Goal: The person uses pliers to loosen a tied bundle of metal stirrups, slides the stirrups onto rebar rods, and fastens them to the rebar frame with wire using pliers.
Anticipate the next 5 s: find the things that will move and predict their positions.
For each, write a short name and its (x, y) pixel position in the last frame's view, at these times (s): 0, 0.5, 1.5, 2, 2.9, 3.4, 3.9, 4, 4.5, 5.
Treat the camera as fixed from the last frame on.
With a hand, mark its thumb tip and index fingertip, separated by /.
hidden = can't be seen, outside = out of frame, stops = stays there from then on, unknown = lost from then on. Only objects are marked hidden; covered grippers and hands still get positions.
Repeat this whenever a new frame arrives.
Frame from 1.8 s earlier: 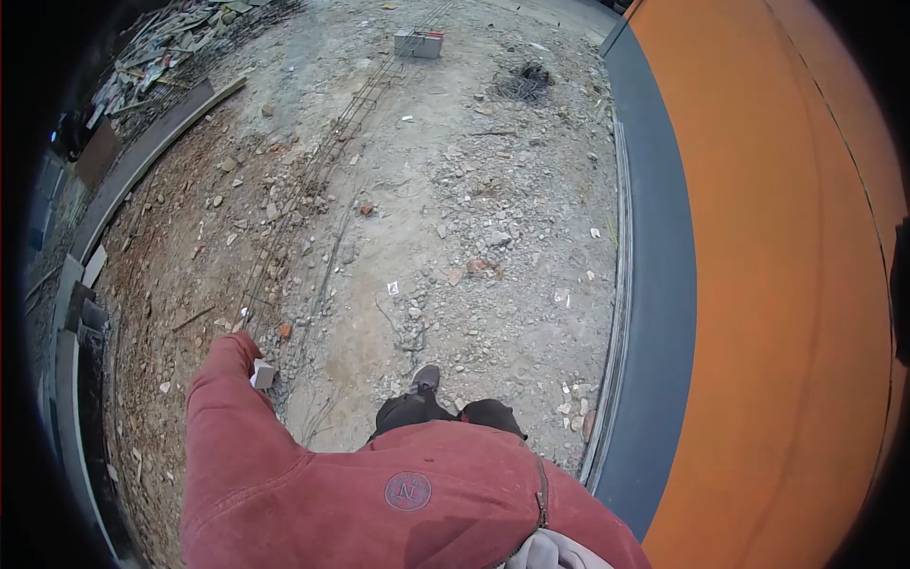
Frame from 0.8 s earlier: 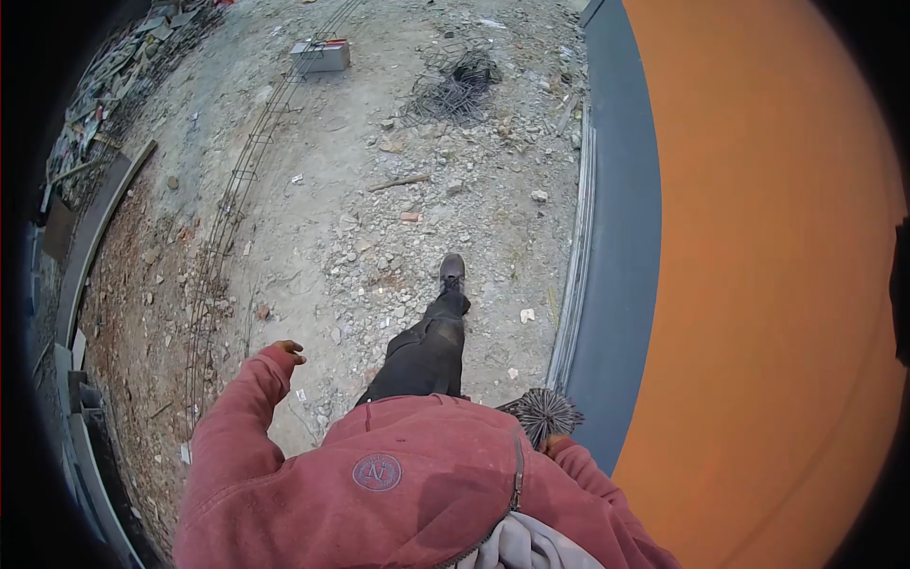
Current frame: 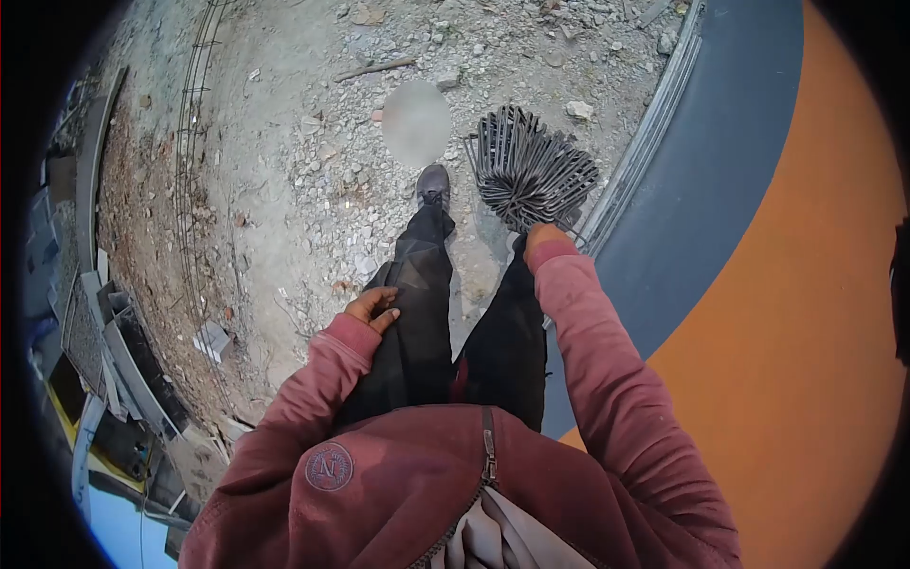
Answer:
tied bundle of metal stirrups: (529, 169) (510, 148) (518, 155) (508, 153) (497, 156) (492, 150) (491, 151) (492, 148) (488, 145) (478, 152)
left hand: (394, 321)/(393, 299) (447, 322)/(442, 311) (527, 186)/(518, 180) (502, 178)/(485, 176) (485, 162)/(477, 173) (488, 171)/(461, 159) (489, 174)/(459, 150) (487, 170)/(459, 148) (476, 158)/(456, 141) (419, 263)/(404, 238)
right hand: (535, 254)/(540, 246) (549, 151)/(546, 147) (531, 188)/(544, 186) (524, 170)/(530, 169) (487, 182)/(506, 162) (501, 168)/(515, 151) (503, 155)/(528, 132) (504, 154)/(527, 131) (500, 154)/(526, 129) (499, 173)/(527, 147)

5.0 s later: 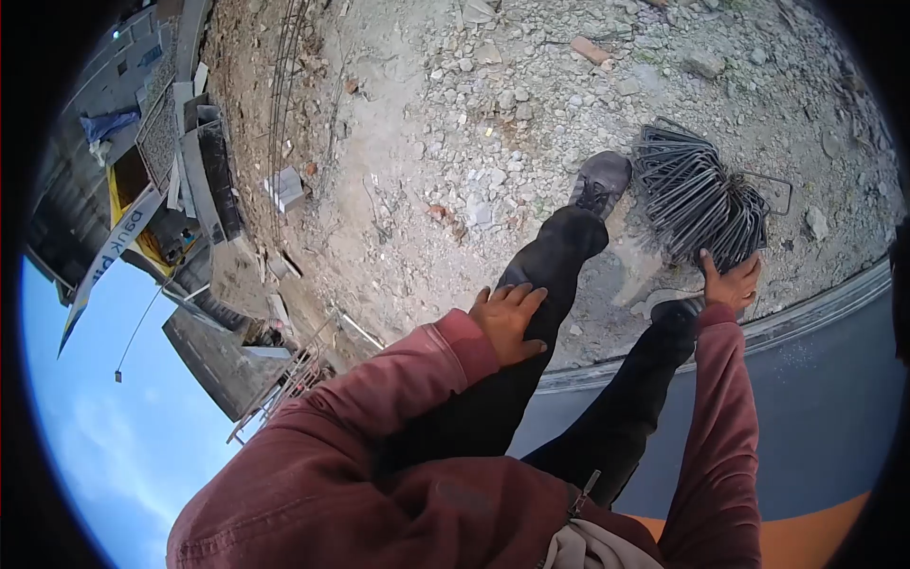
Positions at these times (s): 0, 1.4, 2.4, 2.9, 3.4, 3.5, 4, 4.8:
left hand: (540, 346)/(541, 289) (228, 134)/(241, 121) unknown
right hand: (707, 251)/(759, 250) outside/(780, 418) unknown

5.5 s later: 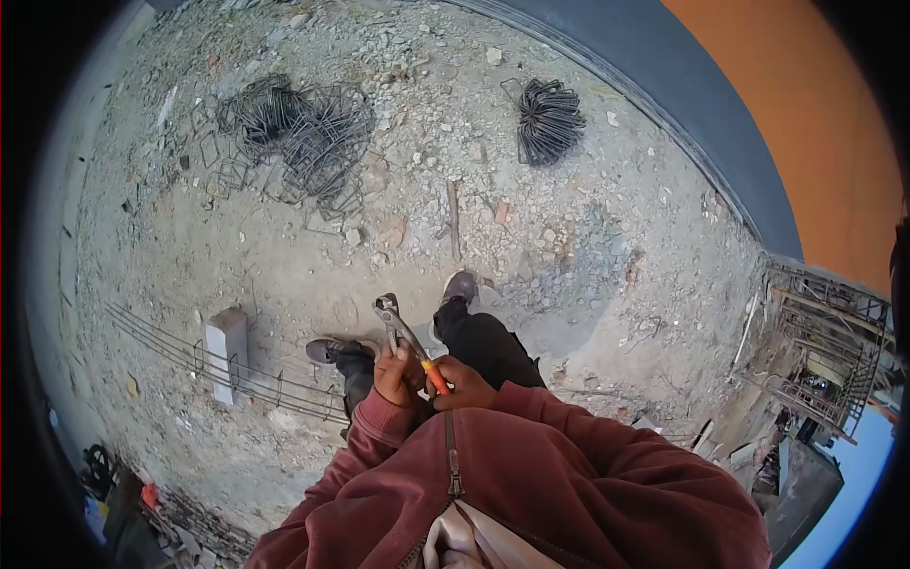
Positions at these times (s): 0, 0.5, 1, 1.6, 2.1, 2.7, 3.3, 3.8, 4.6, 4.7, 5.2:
pliers with orange handles: (412, 346) (593, 229) (589, 129) (528, 113) (539, 118) (560, 112) (562, 82) (581, 118) (574, 111) stops
left hand: (401, 351)/(407, 351) (604, 221)/(599, 227) (585, 121)/(581, 125) (509, 105)/(510, 107) (528, 121)/(525, 125) (573, 116)/(573, 117) (562, 119)/(533, 116) (567, 130)/(542, 133) (563, 111)/(573, 114) stops
right hand: (436, 404)/(430, 383) (611, 299)/(607, 286) (611, 139)/(607, 135) (535, 115)/(540, 113) (546, 107)/(549, 105) (578, 106)/(577, 111) (575, 76)/(579, 81) (604, 117)/(597, 108) (586, 96)/(594, 99) stops

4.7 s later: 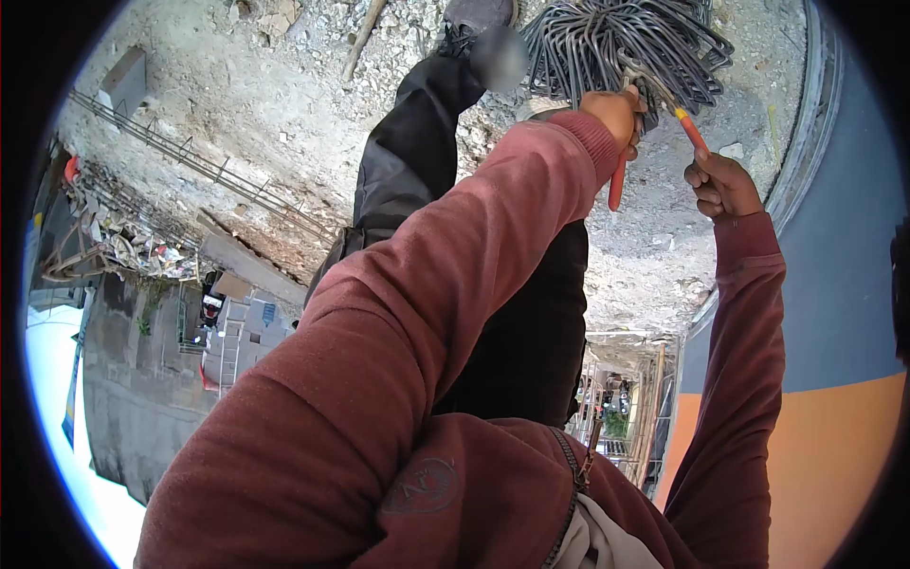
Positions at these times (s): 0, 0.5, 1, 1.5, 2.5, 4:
pliers with orange handles: (657, 111) (665, 108) (660, 103) (642, 143) (654, 159) (652, 94)
left hand: (635, 89)/(644, 113) (650, 82)/(654, 91) (650, 102)/(640, 106) (643, 139)/(633, 136) (617, 103)/(636, 73) (634, 96)/(627, 98)
right hand: (701, 144)/(706, 169) (706, 139)/(712, 167) (693, 145)/(688, 165) (665, 208)/(658, 234) (668, 252)/(653, 279) (686, 136)/(683, 172)

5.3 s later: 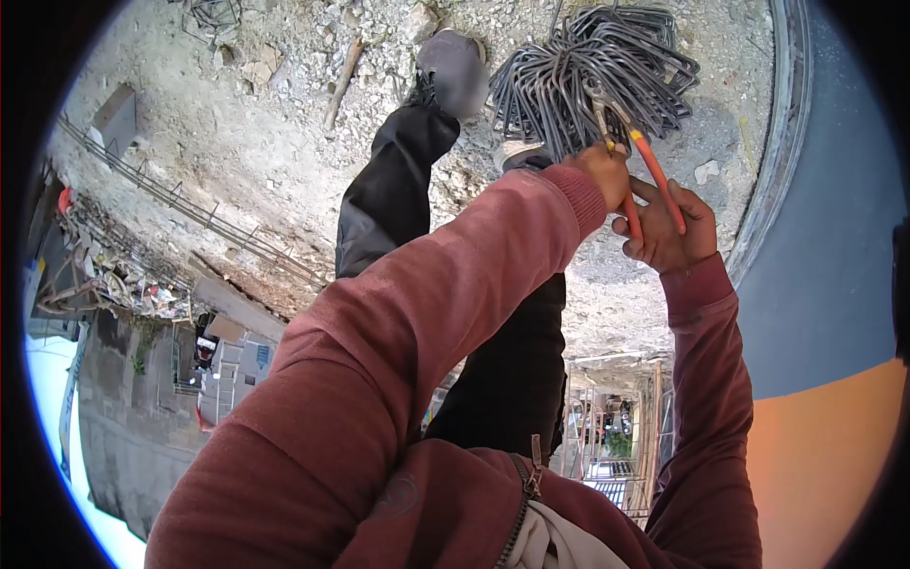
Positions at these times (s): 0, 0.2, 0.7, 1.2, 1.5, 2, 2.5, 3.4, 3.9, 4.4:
pliers with orange handles: (623, 142) (624, 145) (633, 150) (647, 134) (643, 133) (643, 140) (638, 140) (630, 140) (624, 144) (635, 144)
left hand: (615, 146)/(615, 158) (623, 134)/(631, 149) (653, 155)/(632, 159) (668, 152)/(659, 150) (679, 147)/(679, 135) (678, 165)/(672, 158) (672, 169)/(671, 150) (623, 143)/(620, 155) (656, 145)/(637, 156) (675, 148)/(669, 165)
right hand: (666, 183)/(614, 179) (621, 216)/(637, 194) (645, 208)/(646, 188) (684, 198)/(694, 178) (671, 191)/(684, 158) (656, 215)/(676, 185) (648, 217)/(669, 174) (676, 174)/(677, 200) (679, 179)/(650, 195) (650, 223)/(678, 165)

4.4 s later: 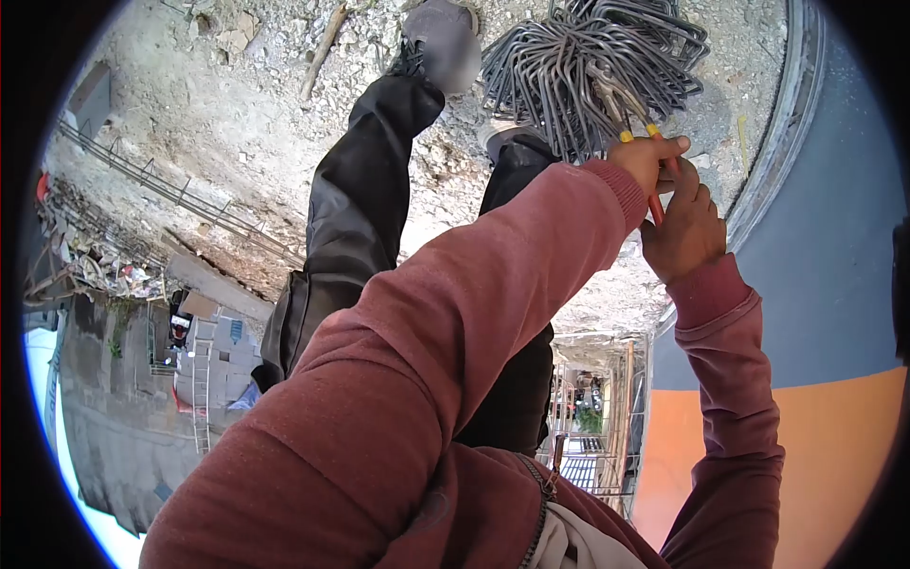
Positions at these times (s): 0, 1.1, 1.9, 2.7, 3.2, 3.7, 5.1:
pliers with orange handles: (637, 135) (642, 142) (629, 143) (638, 149) (625, 166) (619, 152) (629, 139)
left hand: (680, 144)/(670, 160) (679, 199)/(679, 197) (649, 160)/(640, 154) (663, 168)/(656, 167) (662, 170)/(643, 174) (605, 150)/(600, 171) (608, 129)/(617, 150)
right hand: (645, 218)/(681, 162) (663, 205)/(658, 193) (635, 214)/(653, 204) (650, 220)/(667, 207) (633, 270)/(637, 259) (644, 226)/(623, 223) (684, 187)/(623, 183)

